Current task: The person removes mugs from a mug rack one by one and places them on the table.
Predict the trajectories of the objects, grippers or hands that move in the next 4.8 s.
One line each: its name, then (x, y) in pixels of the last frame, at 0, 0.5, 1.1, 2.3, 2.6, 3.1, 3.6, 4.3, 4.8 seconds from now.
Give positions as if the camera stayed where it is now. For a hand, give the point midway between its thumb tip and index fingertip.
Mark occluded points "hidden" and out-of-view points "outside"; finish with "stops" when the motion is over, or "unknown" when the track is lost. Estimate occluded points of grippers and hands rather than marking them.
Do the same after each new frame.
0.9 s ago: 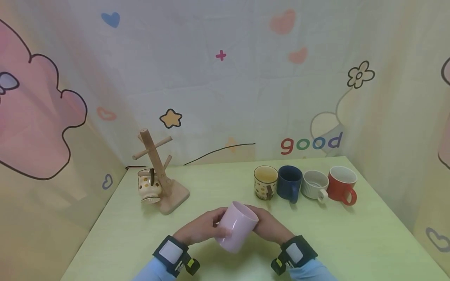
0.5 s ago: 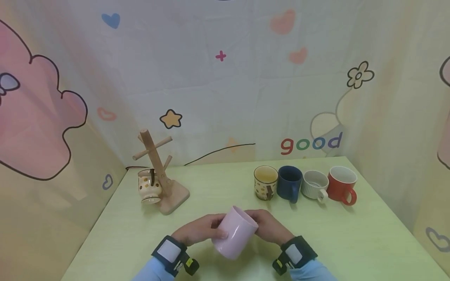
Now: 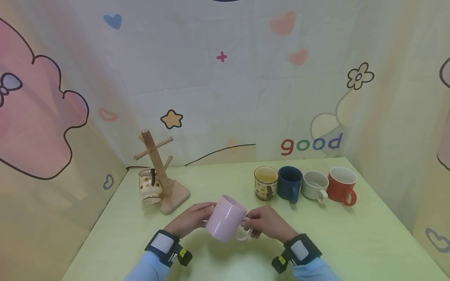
pink mug: (226, 219) (233, 201) (239, 184) stops
left hand: (222, 203) (214, 201) (206, 217) (210, 221) (208, 220) (203, 218) (191, 211) (150, 179) (154, 174)
right hand: (245, 219) (243, 207) (242, 192) (243, 196) (242, 195) (243, 194) (243, 197) (240, 203) (243, 201)

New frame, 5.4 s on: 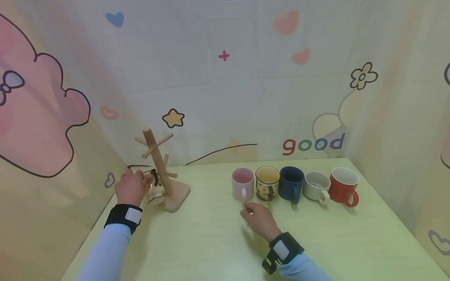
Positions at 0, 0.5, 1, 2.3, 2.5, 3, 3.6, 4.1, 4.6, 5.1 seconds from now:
cream patterned mug with brown handle: (154, 187) (155, 190) (152, 190) (134, 198) (136, 201) (178, 202) (215, 204) (219, 207) (216, 203) (219, 192)
left hand: (154, 175) (153, 177) (151, 184) (138, 191) (141, 194) (183, 193) (215, 196) (218, 199) (217, 196) (192, 209)
right hand: (245, 203) (245, 204) (245, 204) (245, 206) (244, 206) (231, 208) (227, 209) (226, 213) (223, 211) (221, 199)

